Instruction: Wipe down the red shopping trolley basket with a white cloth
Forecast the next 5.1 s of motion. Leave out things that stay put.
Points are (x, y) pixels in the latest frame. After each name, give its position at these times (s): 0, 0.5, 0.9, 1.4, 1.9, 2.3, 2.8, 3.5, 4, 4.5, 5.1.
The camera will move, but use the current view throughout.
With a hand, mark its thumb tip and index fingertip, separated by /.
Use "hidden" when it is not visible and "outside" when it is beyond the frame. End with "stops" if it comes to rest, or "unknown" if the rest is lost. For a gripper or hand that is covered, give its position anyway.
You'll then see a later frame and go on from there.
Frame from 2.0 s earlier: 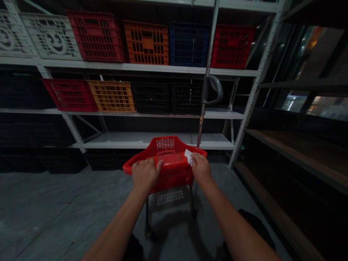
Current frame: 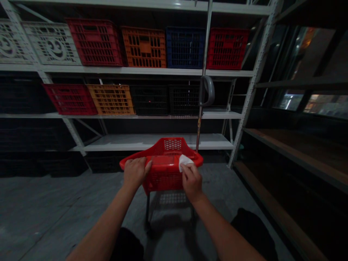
red shopping trolley: (169, 168) (169, 168) (171, 168) (172, 169) (177, 165) (179, 164) (180, 172) (180, 176) (178, 179) (175, 182) (171, 186)
white cloth: (184, 162) (198, 160) (192, 165) (188, 161) (186, 173) (178, 176) (189, 167) (183, 170) (183, 171) (165, 170) (143, 169)
left hand: (152, 162)/(147, 163) (147, 162)/(143, 162) (144, 162)/(143, 159) (152, 162)/(153, 156) (173, 170)/(171, 176) (164, 171)/(164, 177) (161, 174)/(157, 177) (159, 172)/(155, 170) (160, 174)/(152, 174) (143, 172)/(138, 175) (137, 175)/(132, 179)
right hand: (185, 170)/(179, 164) (203, 165)/(198, 161) (197, 162)/(191, 163) (195, 163)/(189, 161) (187, 176)/(183, 175) (182, 178)/(177, 177) (191, 170)/(185, 166) (187, 173)/(181, 168) (187, 168)/(181, 171) unknown

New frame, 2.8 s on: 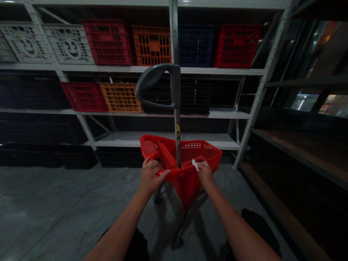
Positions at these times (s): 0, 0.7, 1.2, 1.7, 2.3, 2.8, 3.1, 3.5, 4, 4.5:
red shopping trolley: (186, 170) (186, 174) (184, 177) (182, 180) (178, 185) stops
white cloth: (195, 165) (189, 167) (189, 169) (172, 167) (150, 165) (156, 154) (159, 149) (155, 156) (154, 163) (162, 142)
left hand: (168, 171)/(164, 173) (166, 168)/(163, 166) (167, 170)/(159, 170) (151, 168)/(146, 170) (145, 170)/(140, 174) (145, 170)/(140, 174) (146, 170)/(141, 174) (147, 169)/(142, 174) (150, 168)/(144, 174) (149, 173)/(143, 178)

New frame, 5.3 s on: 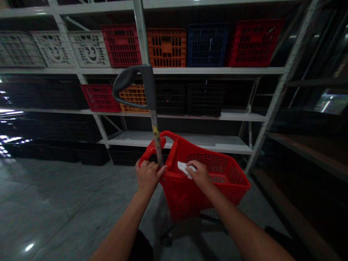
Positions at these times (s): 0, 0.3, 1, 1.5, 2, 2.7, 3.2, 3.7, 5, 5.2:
red shopping trolley: (191, 184) (193, 180) (193, 180) (193, 180) (193, 180) (193, 180) (193, 180) (194, 179) stops
white cloth: (185, 169) (189, 202) (206, 242) (203, 241) (193, 224) (190, 221) (196, 173) (177, 175) (172, 175) (174, 177)
left hand: (165, 167)/(159, 170) (170, 189)/(163, 171) (203, 245)/(207, 238) (201, 231)/(199, 228) (188, 209)/(184, 213) (181, 204)/(181, 208) (166, 181)/(160, 172) (165, 164)/(159, 166) (163, 164)/(158, 165) (161, 163)/(156, 164)
right hand: (188, 169)/(186, 167) (194, 201)/(192, 200) (198, 174)/(201, 177) (198, 163)/(201, 166) (192, 226)/(192, 197) (197, 249)/(202, 208) (198, 175)/(194, 171) (180, 180)/(176, 180) (173, 171)/(170, 171) (177, 175)/(176, 176)

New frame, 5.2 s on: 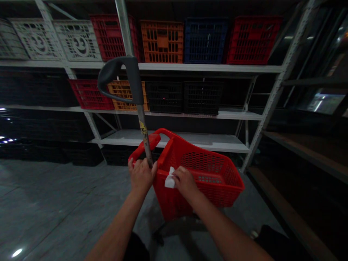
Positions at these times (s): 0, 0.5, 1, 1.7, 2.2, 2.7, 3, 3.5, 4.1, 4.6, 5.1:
red shopping trolley: (191, 178) (191, 177) (190, 177) (186, 175) (181, 172) (175, 169) (174, 168) (172, 172) (173, 173) (176, 174) (180, 173)
white cloth: (170, 178) (166, 175) (170, 175) (194, 179) (219, 185) (200, 181) (216, 192) (206, 200) (213, 208) (211, 210) (206, 213)
left hand: (156, 164)/(151, 165) (157, 162)/(152, 163) (159, 161)/(153, 161) (156, 157)/(150, 158) (148, 156)/(142, 150) (194, 179)/(193, 176) (189, 177)/(187, 177) (184, 182)/(183, 184) (181, 185)/(181, 187) (179, 185)/(179, 190) (175, 180)/(176, 183)
right hand: (173, 176)/(172, 177) (169, 173)/(163, 173) (173, 171)/(169, 172) (198, 177)/(193, 177) (224, 184)/(217, 182) (201, 183)/(198, 181) (218, 190)/(213, 189) (208, 199)/(204, 199) (216, 211)/(209, 208) (214, 213)/(207, 211) (208, 216)/(202, 214)

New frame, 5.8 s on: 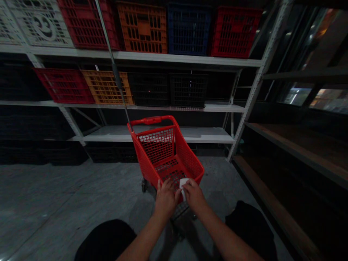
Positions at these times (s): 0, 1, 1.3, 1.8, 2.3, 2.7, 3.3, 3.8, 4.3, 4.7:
red shopping trolley: (165, 161) (166, 162) (165, 162) (166, 162) (166, 162) (167, 161) (164, 163) (166, 164) (169, 163) (173, 163)
white cloth: (183, 186) (197, 179) (179, 192) (192, 184) (178, 192) (178, 187) (176, 178) (168, 184) (159, 185) (170, 176)
left hand: (180, 190)/(179, 187) (179, 194)/(176, 198) (173, 195)/(171, 199) (162, 193)/(161, 197) (156, 187)/(157, 186) (171, 188)/(172, 191) (162, 191)/(163, 196) (149, 196)/(149, 203) (155, 191)/(154, 196) (155, 189)/(154, 194)
right hand: (185, 188)/(181, 189) (197, 179)/(194, 180) (180, 192)/(176, 192) (194, 182)/(191, 184) (179, 193)/(175, 194) (177, 188)/(174, 187) (178, 180)/(174, 182) (171, 186)/(165, 187) (159, 191)/(155, 189) (171, 179)/(167, 179)

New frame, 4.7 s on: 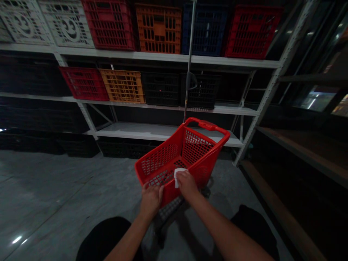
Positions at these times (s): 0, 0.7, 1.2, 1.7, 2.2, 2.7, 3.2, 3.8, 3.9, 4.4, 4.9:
red shopping trolley: (182, 162) (185, 162) (180, 164) (178, 162) (177, 163) (172, 165) (173, 165) (172, 165) (172, 165) (168, 163) (166, 163)
white cloth: (178, 175) (181, 174) (205, 158) (188, 162) (196, 158) (220, 154) (215, 160) (223, 159) (214, 163) (217, 157) (199, 161)
left hand: (163, 187)/(162, 192) (160, 183)/(156, 188) (150, 179)/(147, 184) (173, 168)/(169, 169) (167, 168)/(163, 169) (158, 169)/(154, 170) (199, 158)/(194, 163) (196, 160)/(189, 164) (194, 160)/(188, 164) (187, 160)/(182, 165) (183, 163)/(177, 166)
right hand: (179, 178)/(175, 178) (181, 176)/(177, 177) (206, 159)/(203, 157) (189, 165)/(186, 165) (195, 163)/(192, 164) (220, 158)/(215, 154) (216, 164)/(212, 162) (225, 163)/(221, 159) (216, 165)/(212, 162) (221, 157)/(216, 155) (198, 159)/(195, 159)

